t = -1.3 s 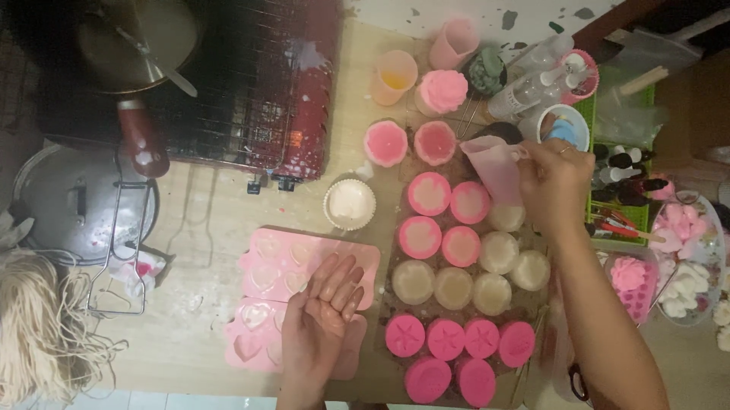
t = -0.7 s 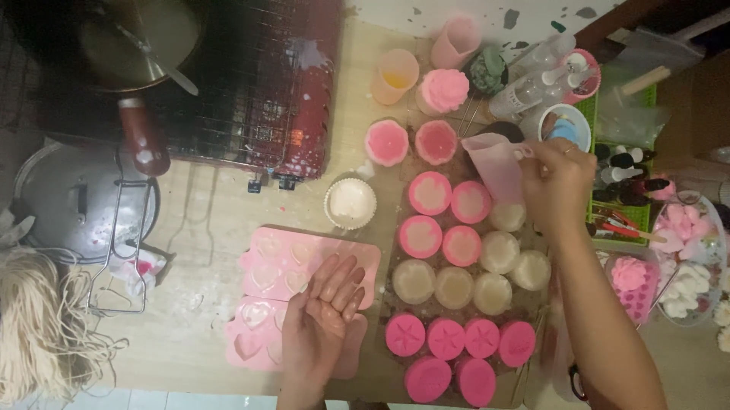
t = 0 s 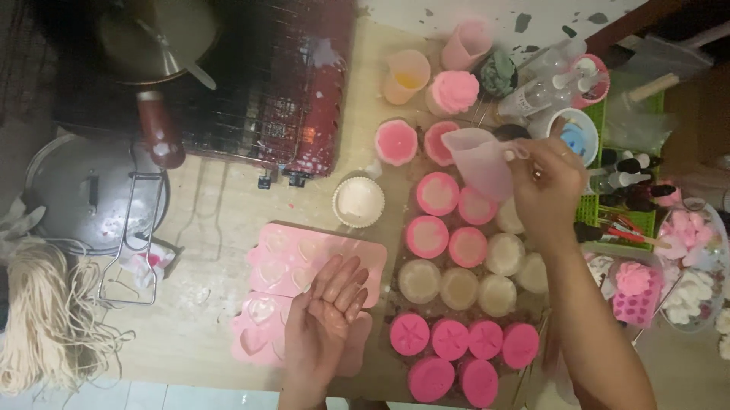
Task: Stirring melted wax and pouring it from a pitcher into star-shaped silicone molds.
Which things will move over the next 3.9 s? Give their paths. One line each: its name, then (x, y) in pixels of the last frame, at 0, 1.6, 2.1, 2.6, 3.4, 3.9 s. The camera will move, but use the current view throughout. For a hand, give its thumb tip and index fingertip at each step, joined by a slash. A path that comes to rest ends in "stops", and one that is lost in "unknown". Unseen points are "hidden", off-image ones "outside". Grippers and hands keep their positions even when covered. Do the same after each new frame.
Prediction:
translucent pink pitcher: (481, 163) hidden hidden (598, 288) (566, 407) outside
crumpled pink-stained white cloth: (146, 266) (146, 266) (140, 286) (152, 269) (185, 290) (200, 310)
left hand: (306, 289)/(338, 259) outside/(197, 408) (182, 283)/(115, 276) (158, 276)/(145, 262) (182, 283)/(135, 270) (271, 340)/(267, 324)

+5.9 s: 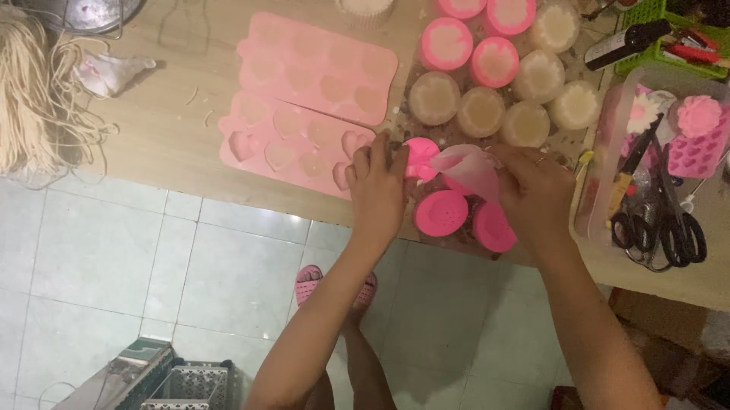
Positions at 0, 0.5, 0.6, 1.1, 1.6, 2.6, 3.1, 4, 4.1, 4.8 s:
translucent pink pitcher: (469, 171) (467, 170) (467, 169) (470, 168) (518, 178) (520, 178) (521, 179) (522, 178) (526, 179) (557, 202)
left hand: (415, 180)/(405, 143) (414, 181)/(405, 144) (415, 182)/(405, 144) (413, 179)/(406, 141) (425, 203)/(412, 163) (455, 224)/(446, 180) stops
right hand: (502, 164)/(494, 146) (501, 163)/(492, 147) (502, 163)/(492, 148) (502, 159)/(496, 145) (555, 163)/(560, 151) (558, 173)/(553, 162) (559, 173)/(553, 159) (561, 172)/(555, 160) (563, 170)/(562, 157) (596, 196)/(596, 188)

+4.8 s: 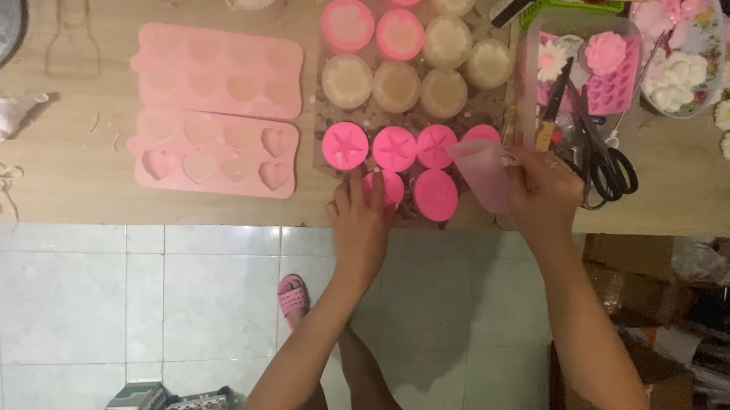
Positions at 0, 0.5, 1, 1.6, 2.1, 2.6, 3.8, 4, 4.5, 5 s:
translucent pink pitcher: (482, 172) (480, 173) (478, 173) (479, 174) (532, 174) (517, 195) (516, 200) (514, 202) stops
right hand: (515, 160)/(514, 152) (505, 157)/(504, 151) (507, 160)/(503, 150) (508, 159)/(505, 151) (571, 171)/(571, 162) (550, 184)/(552, 173) (546, 187)/(546, 176) (544, 189)/(544, 177) (542, 192)/(543, 180) (539, 191)/(538, 176)

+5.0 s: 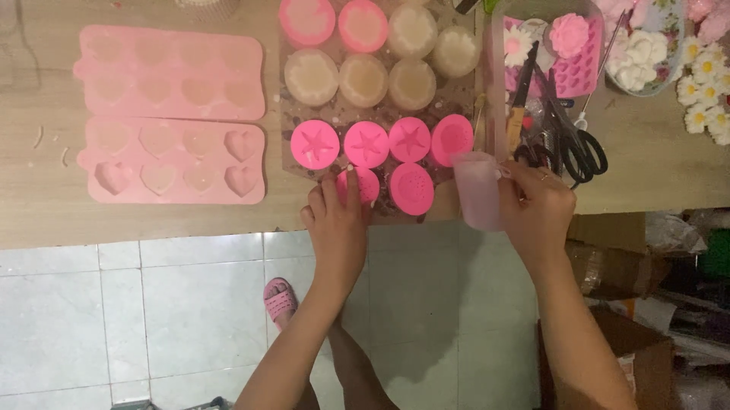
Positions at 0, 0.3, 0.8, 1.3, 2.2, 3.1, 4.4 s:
translucent pink pitcher: (479, 189) (482, 191) (503, 182) (509, 179) (509, 178) (514, 181) (455, 212)
left hand: (370, 207)/(349, 170) (371, 205)/(351, 169) (371, 206)/(350, 170) (372, 206)/(352, 170) (372, 207)/(353, 171) (369, 207)/(350, 173) (319, 388)/(315, 361)
right hand: (508, 178)/(506, 163) (512, 178)/(512, 165) (534, 172)/(537, 165) (540, 163)/(541, 157) (540, 160)/(538, 153) (550, 178)/(554, 169) (484, 213)/(474, 201)

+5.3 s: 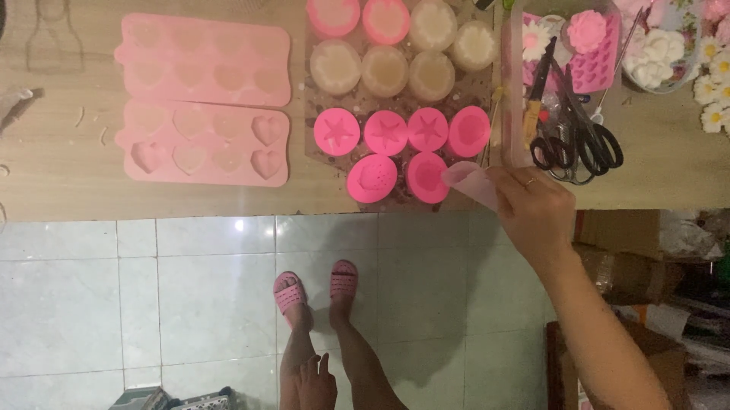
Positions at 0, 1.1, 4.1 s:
translucent pink pitcher: (473, 184) (471, 192) outside
left hand: (327, 374)/(325, 352) (327, 377)/(324, 353) outside
right hand: (503, 183)/(493, 171) (501, 195)/(493, 184) outside

